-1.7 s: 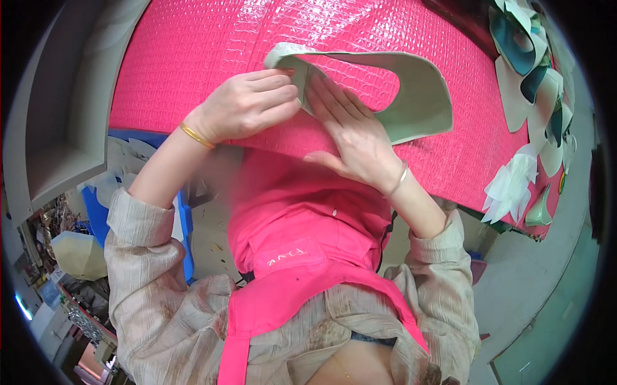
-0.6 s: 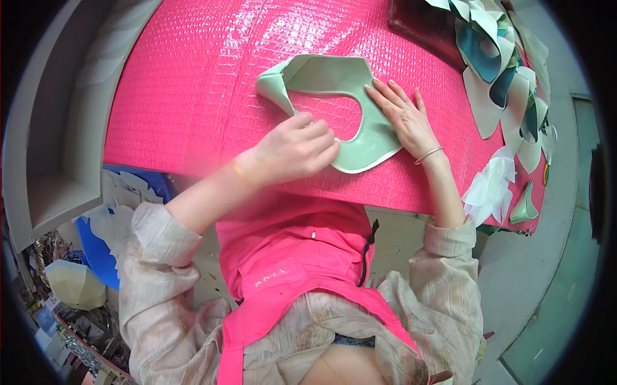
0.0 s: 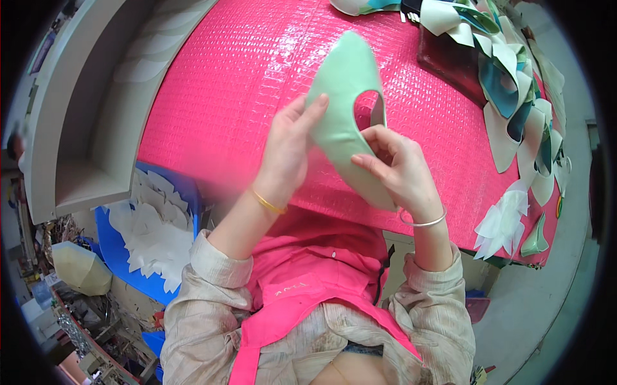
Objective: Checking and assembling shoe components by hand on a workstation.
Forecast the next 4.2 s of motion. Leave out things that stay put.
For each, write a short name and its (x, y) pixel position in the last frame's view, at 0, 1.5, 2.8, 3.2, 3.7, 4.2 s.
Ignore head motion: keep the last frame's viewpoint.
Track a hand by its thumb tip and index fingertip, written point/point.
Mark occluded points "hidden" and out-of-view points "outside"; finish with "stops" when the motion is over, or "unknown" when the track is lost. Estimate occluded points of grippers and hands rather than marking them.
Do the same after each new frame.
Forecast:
mint green shoe upper: (345, 106) (324, 122) (397, 146) (394, 144) stops
left hand: (318, 95)/(334, 94) (326, 60)/(326, 75) (322, 182)/(324, 189) (323, 181)/(326, 186) stops
right hand: (354, 155)/(359, 141) (335, 189)/(339, 188) (337, 192)/(346, 179) (339, 183)/(347, 171) (335, 178)/(339, 170) (335, 177)/(338, 176)

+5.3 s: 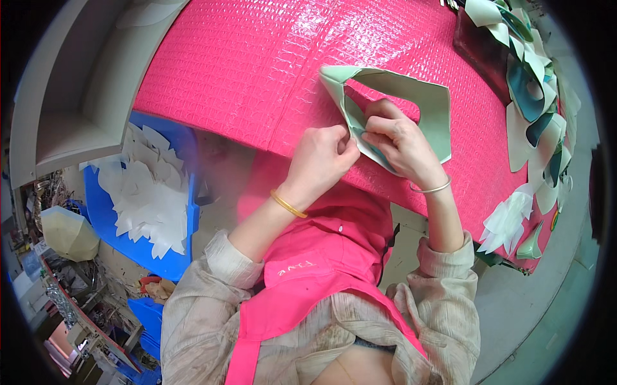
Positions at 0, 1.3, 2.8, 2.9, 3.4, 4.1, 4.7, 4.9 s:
mint green shoe upper: (426, 111) (435, 127) (391, 105) (390, 104) (391, 106) (425, 140) (420, 143) (432, 143)
left hand: (353, 141)/(344, 149) (371, 194)/(376, 164) (354, 171)/(362, 151) (354, 171)/(363, 150) (363, 173)/(374, 147) (336, 124)/(347, 115) (316, 130)/(333, 123) (321, 121)/(327, 116)
right hand: (366, 139)/(373, 135) (385, 164)/(392, 150) (375, 113)/(378, 109) (377, 114)/(381, 110) (393, 122)/(393, 113) (390, 168)/(381, 143) (366, 199)/(377, 152) (338, 180)/(353, 126)

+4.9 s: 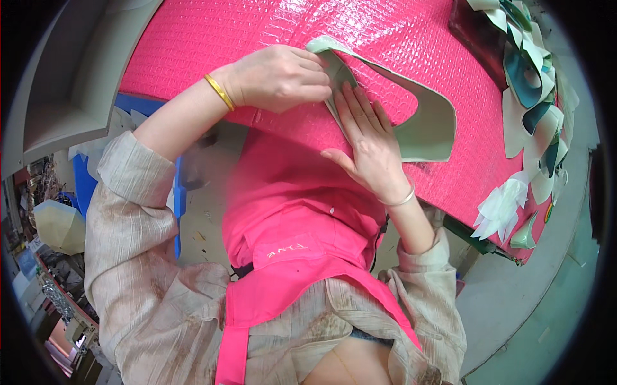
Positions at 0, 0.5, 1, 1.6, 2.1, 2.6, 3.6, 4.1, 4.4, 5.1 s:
mint green shoe upper: (424, 120) (409, 69) (352, 57) (309, 45) (317, 34) (297, 40) (326, 83) (415, 83) (428, 60) (426, 57)
left hand: (308, 96)/(314, 90) (366, 75)/(371, 74) (337, 47)/(344, 37) (296, 27)/(312, 36) (296, 20)/(313, 33) (278, 24)/(291, 34) outside/(342, 22) (420, 33)/(397, 40) (416, 110)/(403, 111) (336, 190)/(340, 154)
right hand: (326, 157)/(342, 102) (449, 167)/(471, 139) (369, 134)/(375, 99) (321, 106)/(332, 105) (328, 92)/(334, 94) (295, 100)/(322, 117) (342, 186)/(354, 179) (447, 96)/(435, 78) (461, 82)/(445, 73) (445, 42)/(426, 42)

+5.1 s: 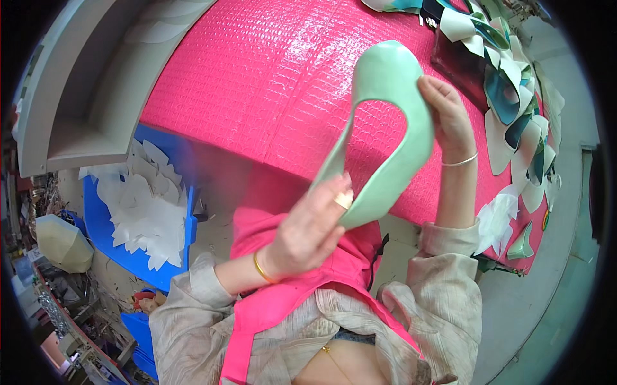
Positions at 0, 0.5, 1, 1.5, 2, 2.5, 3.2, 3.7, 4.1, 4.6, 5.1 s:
mint green shoe upper: (400, 101) (339, 112) (337, 113) (356, 151) (365, 134) (378, 120) (526, 236) (523, 244) stops
white shoe upper with teal lining: (392, 5) (392, 5) (392, 5) (392, 5) (392, 5) (392, 5) (392, 5) (392, 5) outside (392, 138) (388, 152)
left hand: (334, 215)/(337, 185) (341, 104)/(347, 104) (334, 108)/(341, 111) (328, 70)/(331, 98) (341, 149)/(348, 133) (356, 167)/(373, 153) (336, 163)/(348, 154) (392, 52)/(400, 27) outside (338, 74)/(349, 48) (361, 133)/(364, 108)
right hand: (422, 81)/(407, 83) (379, 126)/(380, 121) (348, 153)/(363, 159) (405, 212)/(403, 207) (422, 208)/(419, 193) (433, 209)/(433, 207) (518, 230)/(518, 236) (520, 112)/(525, 103) (422, 33)/(418, 28) (428, 152)/(406, 132) (408, 157)/(400, 139)

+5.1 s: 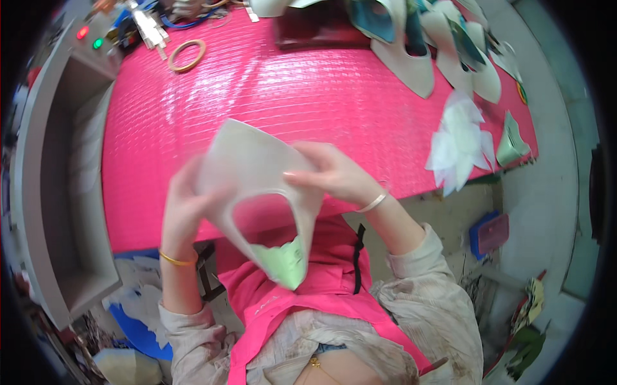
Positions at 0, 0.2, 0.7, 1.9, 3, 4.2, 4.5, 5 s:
white shoe upper with teal lining: (262, 178) (250, 150) stops
left hand: (228, 181)/(225, 154) (217, 141)/(209, 123) (419, 137)/(413, 124) (430, 161)/(446, 110) (411, 123)/(428, 81) (418, 127)/(436, 98) (423, 136)/(434, 129) (432, 150)/(436, 146)
right hand: (283, 168)/(274, 153) (335, 152)/(334, 132) (466, 133)/(465, 127) (440, 156)/(443, 152) (433, 132)/(433, 127) (438, 145)/(438, 139) (453, 173)/(454, 166) (445, 168)/(440, 157)

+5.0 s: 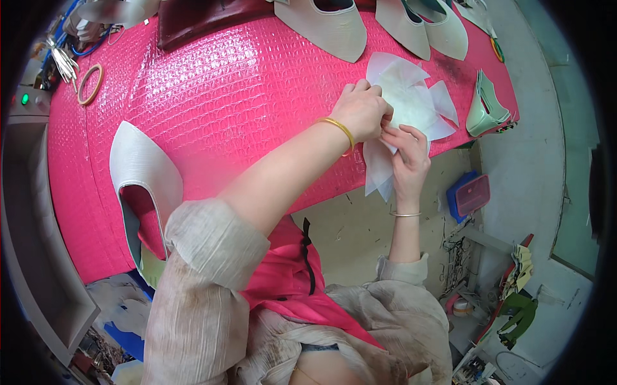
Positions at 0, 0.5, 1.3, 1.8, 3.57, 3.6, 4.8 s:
white shoe upper with teal lining: (146, 176) (146, 176) (146, 176) (146, 176) (161, 235) (163, 236) (149, 252)
translucent white toe reinforcement sheet: (380, 167) (418, 181) (424, 274) (267, 282) (154, 213) (157, 213) (137, 235)
left hand: (377, 128)/(382, 121) (385, 127)/(387, 117) (388, 152)/(406, 141) (260, 283)/(250, 268) (145, 230)/(142, 233) (147, 232)/(140, 233) (125, 280)/(117, 269)
right hand: (394, 150)/(385, 137) (421, 218)/(416, 206) (434, 313)/(439, 299) (362, 254)/(315, 223) (154, 195)/(172, 193) (153, 195)/(172, 192) (159, 232)/(140, 233)

